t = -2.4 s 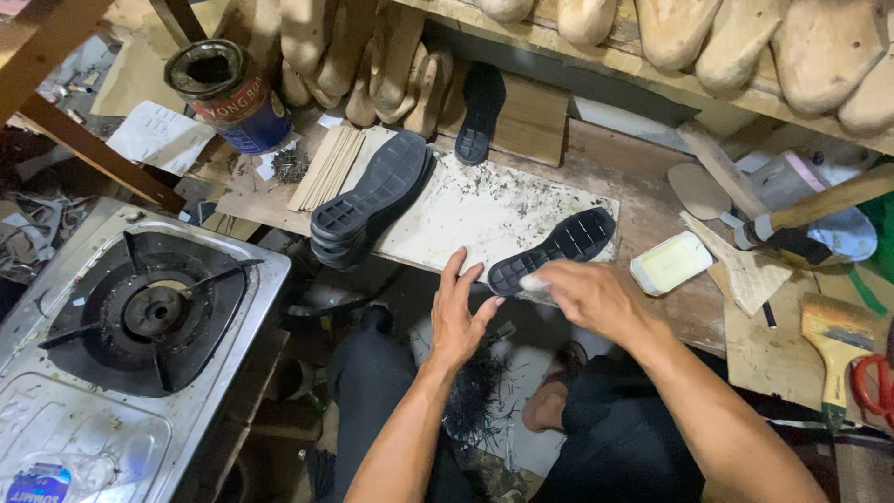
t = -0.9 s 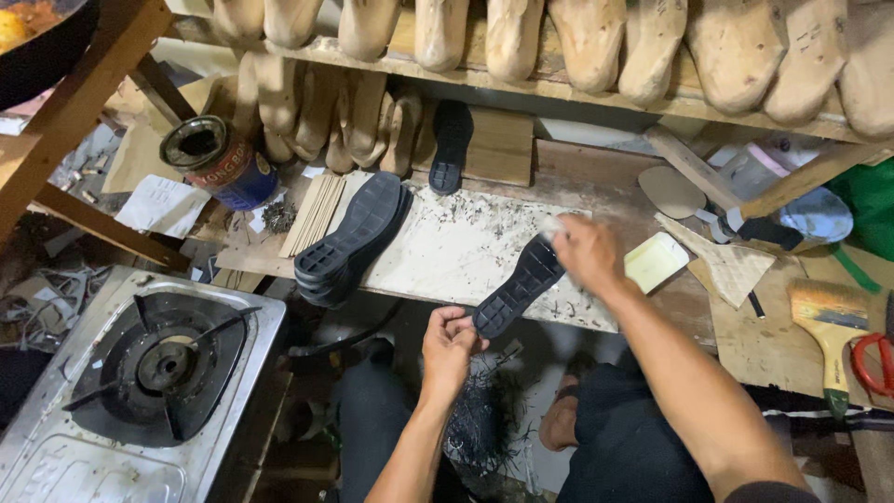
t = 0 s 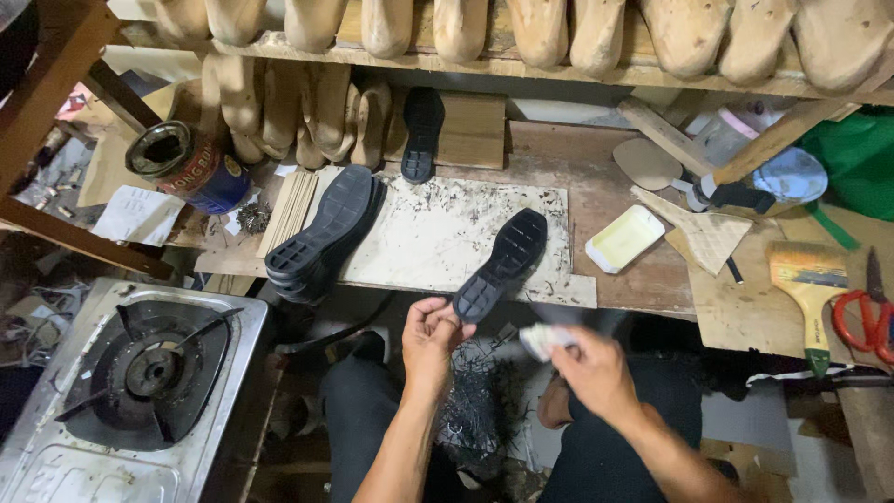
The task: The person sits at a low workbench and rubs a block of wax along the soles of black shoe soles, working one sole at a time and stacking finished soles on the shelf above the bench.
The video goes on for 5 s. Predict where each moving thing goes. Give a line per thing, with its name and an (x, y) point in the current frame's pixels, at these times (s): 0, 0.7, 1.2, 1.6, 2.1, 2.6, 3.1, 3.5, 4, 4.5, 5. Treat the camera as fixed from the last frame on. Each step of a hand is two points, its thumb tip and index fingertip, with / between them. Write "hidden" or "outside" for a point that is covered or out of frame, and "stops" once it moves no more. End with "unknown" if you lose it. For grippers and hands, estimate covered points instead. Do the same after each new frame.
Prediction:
small white rubbing block: (542, 340) (530, 402) (531, 400) (525, 401) (532, 402) (578, 264) (549, 192) (554, 193) (525, 244) (516, 227) (460, 286)
black shoe sole: (500, 265) (465, 136) stops
black shoe sole: (324, 224) (324, 224) (324, 224) (324, 224) (405, 232) (502, 259) (503, 258) (506, 256) (504, 260) (503, 262) (514, 247)
left hand: (451, 316)/(444, 303) (449, 176)/(433, 167) (452, 179)/(436, 173) (321, 248)/(292, 222) (410, 266)/(381, 252) (478, 319)/(450, 282) (469, 320)/(447, 286) (472, 317)/(448, 284) (476, 319)/(451, 286) (478, 317)/(454, 283) (475, 315)/(448, 292)
right hand: (553, 352)/(552, 334) (531, 404)/(531, 389) (526, 397)/(524, 384) (527, 404)/(526, 389) (536, 407)/(537, 395) (576, 274)/(577, 264) (546, 196)/(549, 193) (548, 200)/(551, 186) (528, 252)/(529, 236) (513, 239)/(510, 229) (474, 291)/(467, 277)

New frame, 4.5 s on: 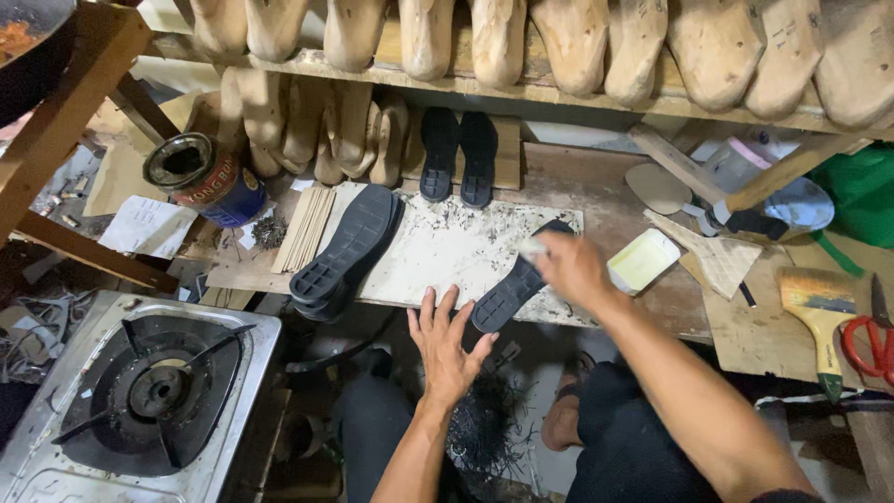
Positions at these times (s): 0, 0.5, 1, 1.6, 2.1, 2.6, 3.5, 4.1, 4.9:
small white rubbing block: (532, 249) (478, 306) (499, 331) (496, 310) (489, 298) (563, 212) (561, 218) (555, 419) (538, 438)
black shoe sole: (517, 282) (527, 268) (524, 268) (525, 268) (519, 272) (517, 272) (519, 272) (529, 280) (537, 238)
left hand: (494, 339)/(471, 303) (491, 336)/(464, 313) (487, 334)/(467, 311) (496, 332)/(470, 300) (494, 336)/(466, 306) (494, 336)/(465, 308) (492, 338)/(466, 308) (482, 340)/(466, 316) (499, 274)/(486, 251)
right hand: (529, 260)/(525, 250) (493, 312)/(485, 298) (524, 326)/(504, 319) (512, 310)/(510, 298) (503, 303)/(498, 289) (566, 217)/(565, 209) (562, 226)/(562, 218) (562, 426)/(561, 411) (540, 444)/(540, 429)

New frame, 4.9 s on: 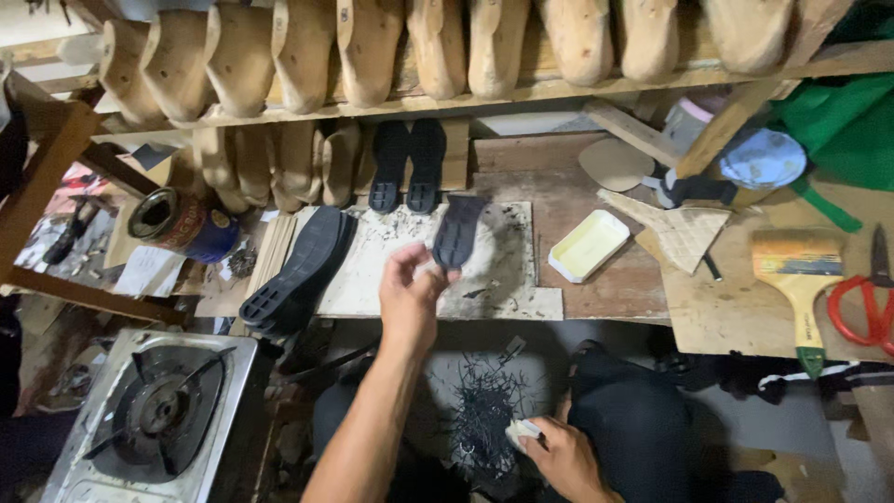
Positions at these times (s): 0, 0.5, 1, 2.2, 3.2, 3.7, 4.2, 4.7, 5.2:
small white rubbing block: (522, 432) (528, 432) (529, 426) (577, 378) (596, 222) (596, 227) (556, 322) (550, 400) (558, 420)
black shoe sole: (455, 232) (464, 158) stops
black shoe sole: (295, 267) (295, 267) (295, 267) (334, 266) (460, 264) stops
stack of black shoe soles: (299, 278) (299, 278) (299, 278) (299, 278) (299, 278) (299, 278) (299, 278) (323, 259) (399, 239)
left hand: (436, 272)/(422, 250) (457, 197)/(445, 184) (454, 191)/(442, 182) (334, 301)/(310, 293) (428, 324)/(403, 291) (432, 324)/(406, 292) (323, 287)/(294, 254) (329, 298)/(297, 241) (393, 279)/(376, 218)
right hand: (523, 437)/(525, 422) (524, 431)/(524, 414) (514, 424)/(516, 410) (586, 389)/(579, 379) (592, 232)/(604, 216) (593, 237)/(605, 222) (562, 333)/(570, 312) (551, 412)/(558, 392) (559, 429)/(564, 412)

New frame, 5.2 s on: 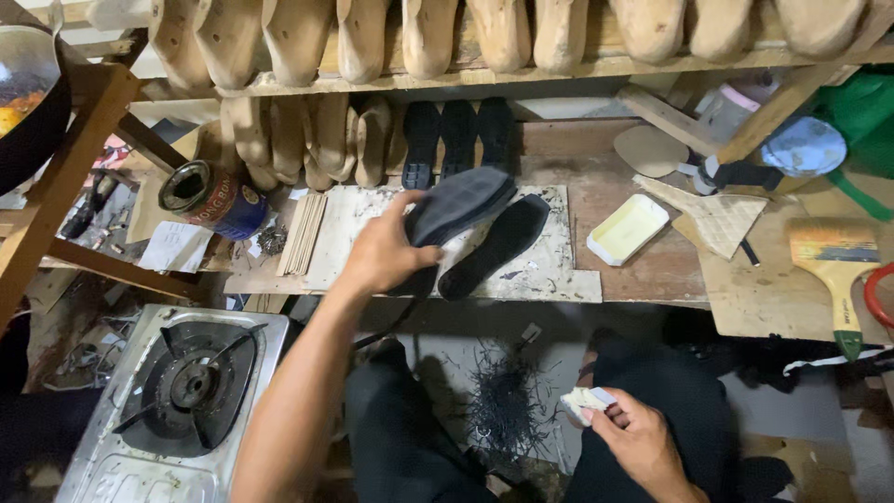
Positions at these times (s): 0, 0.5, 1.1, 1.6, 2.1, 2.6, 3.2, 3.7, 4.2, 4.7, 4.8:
small white rubbing block: (585, 404) (603, 411) (639, 340) (642, 225) (634, 223) (635, 226) (568, 222) (525, 230) (504, 238) (557, 222) (518, 266)
black shoe sole: (496, 249) (496, 249) (496, 249) (457, 245) (500, 268) (502, 268) (501, 268) (495, 268) (492, 272) (500, 265) (502, 264)
stack of black shoe soles: (440, 219) (477, 232) (360, 237) (347, 245) stops
left hand: (435, 259)/(417, 198) (467, 258)/(461, 209) (371, 264)/(352, 214) (425, 294)/(417, 257) (474, 320)/(460, 289) (467, 329)/(437, 292) (469, 328)/(444, 296) stops
right hand: (587, 412)/(590, 396) (606, 420)/(612, 404) (644, 351)/(651, 335) (638, 236)/(653, 221) (631, 237)/(642, 216) (633, 239)/(642, 221) (572, 234)/(578, 217) (528, 238)/(531, 224) (512, 243)/(512, 231) (562, 234)/(565, 228) (532, 263)/(531, 248)

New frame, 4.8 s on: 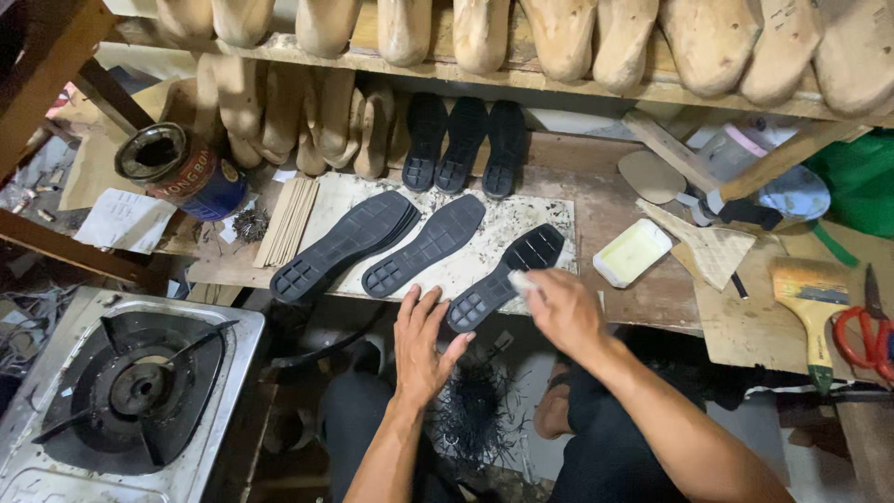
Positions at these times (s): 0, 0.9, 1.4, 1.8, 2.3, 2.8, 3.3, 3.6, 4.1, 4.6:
small white rubbing block: (521, 282) (487, 271) (449, 304) (484, 303) (482, 305) (478, 320) (464, 301) (514, 259) (556, 211) (556, 206)
left hand: (468, 339)/(446, 303) (464, 327)/(443, 296) (461, 321)/(432, 288) (459, 322)/(433, 286) (452, 321)/(456, 306) (457, 322)/(460, 310) (454, 320)/(465, 307) (455, 321)/(463, 309) (458, 325)/(468, 312) (459, 326)/(468, 315)
right hand: (536, 281)/(536, 266) (492, 280)/(491, 266) (467, 309)/(450, 295) (500, 308)/(482, 295) (486, 312)/(486, 296) (487, 330)/(481, 315) (475, 306)/(472, 291) (518, 263)/(517, 247) (558, 219)/(562, 205) (556, 214)/(559, 206)

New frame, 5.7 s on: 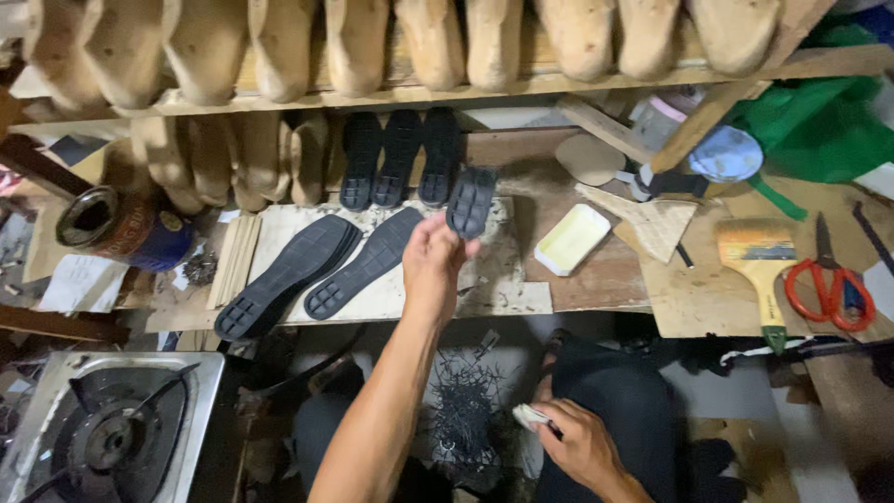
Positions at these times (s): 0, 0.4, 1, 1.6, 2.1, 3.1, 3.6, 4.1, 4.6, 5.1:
small white rubbing block: (528, 415) (528, 412) (526, 405) (536, 377) (470, 231) (449, 307) (446, 267) (404, 317) (443, 334) (431, 317)
black shoe sole: (471, 203) (479, 160) (473, 153) stops
black shoe sole: (363, 263) (363, 263) (363, 263) (411, 267) (448, 277) (454, 274) (456, 271) (458, 262) (463, 264) (465, 264)
left hand: (451, 235)/(447, 218) (471, 192)/(472, 188) (379, 283)/(369, 262) (382, 322)/(366, 304) (405, 340)/(403, 317) (411, 339)/(413, 316) (418, 334)/(421, 311) stops
right hand: (537, 425)/(535, 408) (535, 420)/(533, 399) (533, 412)/(531, 393) (540, 385)/(538, 373) (471, 239)/(477, 227) (463, 308)/(456, 290) (456, 269)/(449, 255) (425, 324)/(406, 310) (469, 332)/(439, 323) (444, 322)/(439, 305)

